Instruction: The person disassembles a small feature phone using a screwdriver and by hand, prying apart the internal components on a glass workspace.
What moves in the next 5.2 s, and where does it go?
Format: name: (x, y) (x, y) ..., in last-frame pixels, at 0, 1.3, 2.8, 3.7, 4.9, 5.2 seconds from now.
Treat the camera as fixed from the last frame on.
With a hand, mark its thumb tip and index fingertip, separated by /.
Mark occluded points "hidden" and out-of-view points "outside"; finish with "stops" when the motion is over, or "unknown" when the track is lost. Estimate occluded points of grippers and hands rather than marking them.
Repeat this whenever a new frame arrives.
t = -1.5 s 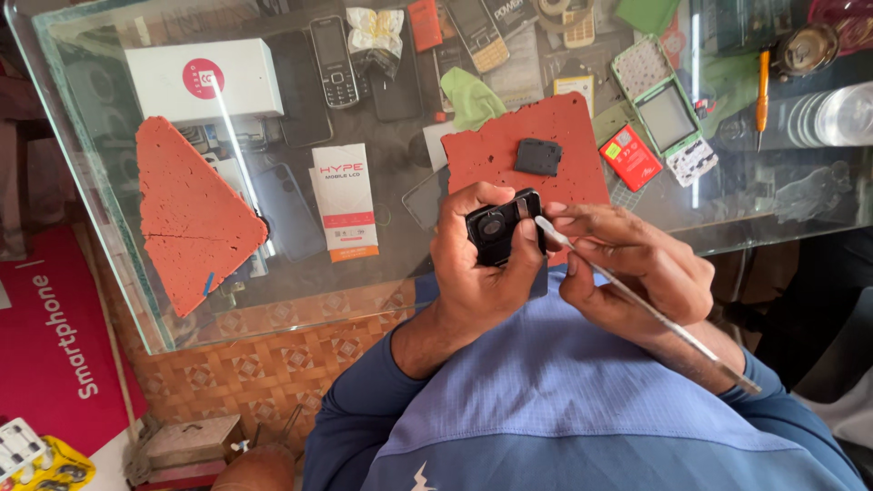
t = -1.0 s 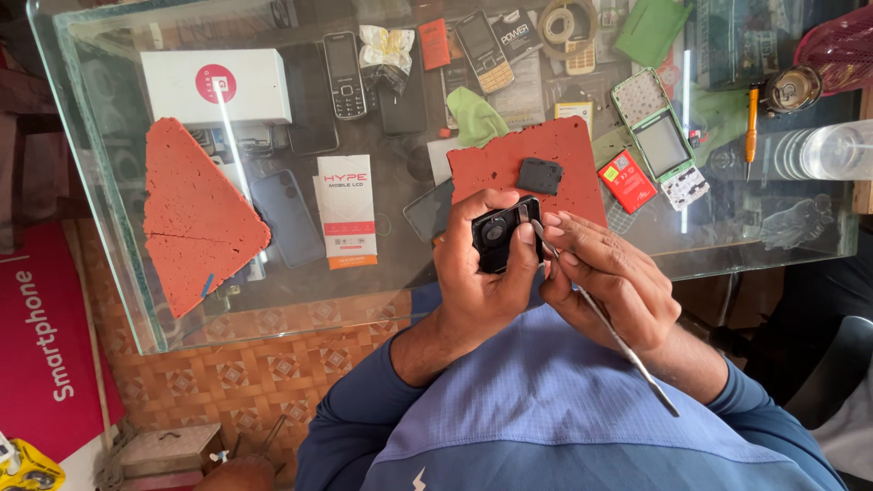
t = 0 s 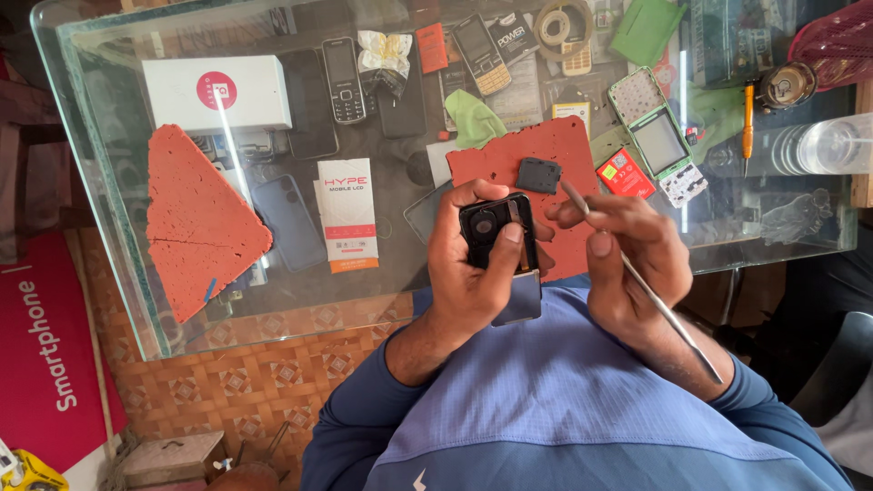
metal pry tool: (642, 282) (641, 251) (611, 247) (611, 251) (631, 317) (655, 323)
left hand: (517, 228)/(502, 192) (543, 253)/(526, 197) (534, 243)/(519, 187) (531, 253)/(516, 195) (530, 240)/(499, 189) (526, 242)/(499, 180)
right hand: (600, 237)/(596, 221) (548, 211)/(561, 222) (546, 231)/(546, 208) (557, 255)/(554, 204) (571, 252)/(568, 244) (584, 253)/(586, 246)

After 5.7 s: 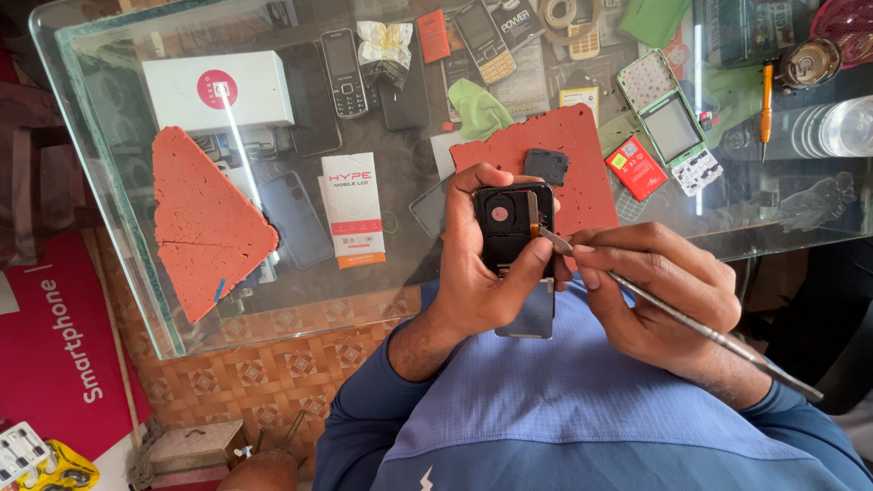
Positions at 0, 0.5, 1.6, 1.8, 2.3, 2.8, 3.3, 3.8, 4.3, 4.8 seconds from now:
opened black feature phone: (520, 255) (518, 257) (520, 257) (520, 256) (519, 254) (520, 252) (524, 251) (516, 251) (514, 239) (512, 234)
metal pry tool: (675, 312) (670, 334) (663, 351) (658, 349) (661, 344) (658, 342) (638, 262) (638, 270) (631, 315) (577, 317)
left hand: (543, 244)/(507, 179) (526, 245)/(503, 185) (529, 250)/(505, 194) (535, 252)/(504, 203) (536, 250)/(509, 193) (534, 232)/(514, 195) (543, 232)/(523, 195) (523, 222)/(509, 183) (522, 219)/(501, 188) (527, 218)/(506, 190)
right hand: (586, 256)/(585, 244) (587, 261)/(582, 258) (590, 272)/(583, 266) (590, 270)/(583, 263) (591, 266)/(585, 259) (591, 268)/(589, 260) (577, 232)/(587, 201) (619, 225)/(612, 193) (570, 251)/(572, 236) (557, 246)/(555, 244)

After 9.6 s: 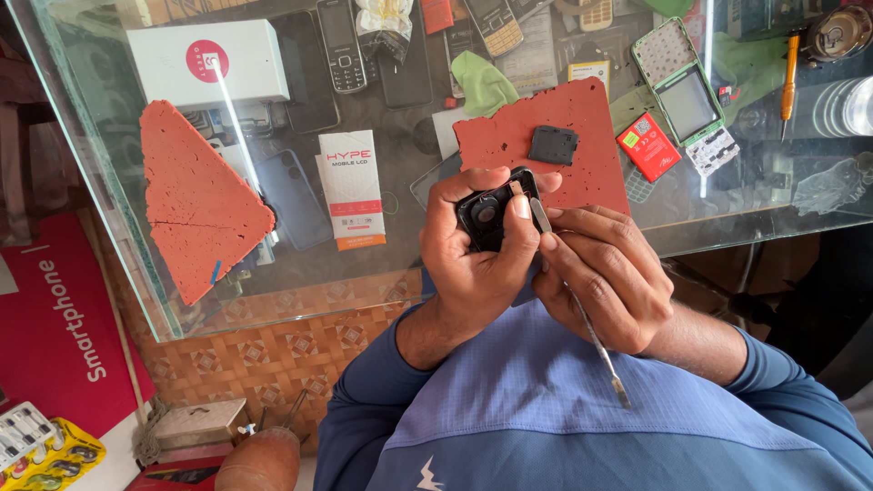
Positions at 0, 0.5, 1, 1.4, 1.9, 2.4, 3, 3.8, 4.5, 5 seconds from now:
opened black feature phone: (502, 222) (504, 223) (508, 226) (511, 226) (515, 230) (513, 226) (509, 234) (510, 235) (524, 250) (535, 236)
metal pry tool: (578, 303) (611, 301) (597, 311) (593, 310) (633, 310) (588, 308) (613, 313) (601, 318) (682, 256) (638, 243)
left hand: (523, 202)/(500, 180) (523, 205)/(503, 175) (526, 208)/(508, 178) (526, 204)/(512, 178) (533, 213)/(510, 186) (530, 210)/(507, 179) (526, 208)/(491, 183) (526, 211)/(501, 185) (528, 214)/(519, 180) (557, 225)/(541, 184)
right hand: (553, 237)/(549, 231) (563, 231)/(561, 225) (561, 242)/(558, 234) (564, 237)/(565, 231) (576, 236)/(575, 228) (560, 243)/(559, 231) (569, 244)/(570, 236) (566, 242)/(563, 237) (643, 200)/(633, 179) (566, 216)/(562, 199)

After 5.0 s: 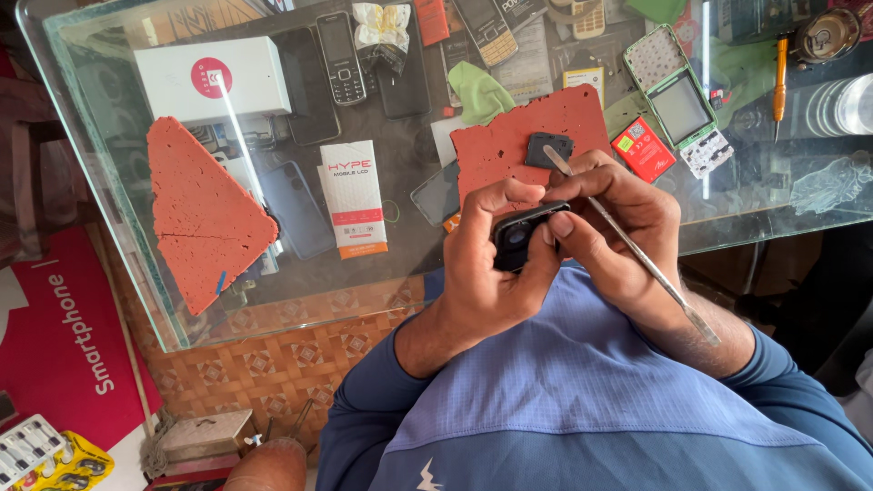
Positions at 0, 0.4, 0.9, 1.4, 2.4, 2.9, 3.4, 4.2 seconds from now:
opened black feature phone: (529, 239) (531, 239) (512, 250) (525, 241) (540, 250) (521, 245) (528, 238) (507, 226)
metal pry tool: (630, 244) (610, 248) (642, 240) (625, 265) (650, 264) (632, 297) (636, 294) (609, 317)
left hand: (550, 227)/(533, 187) (554, 237)/(534, 194) (516, 220)/(502, 161) (527, 242)/(518, 171) (543, 249)/(532, 185) (456, 193)/(513, 157) (456, 207)/(533, 165) (510, 182)/(504, 148)
right hand: (559, 218)/(555, 201) (557, 218)/(556, 213) (602, 239)/(586, 180) (562, 231)/(572, 205) (569, 231)/(593, 216) (554, 335)/(566, 270) (565, 281)/(577, 247) (551, 325)/(559, 290)

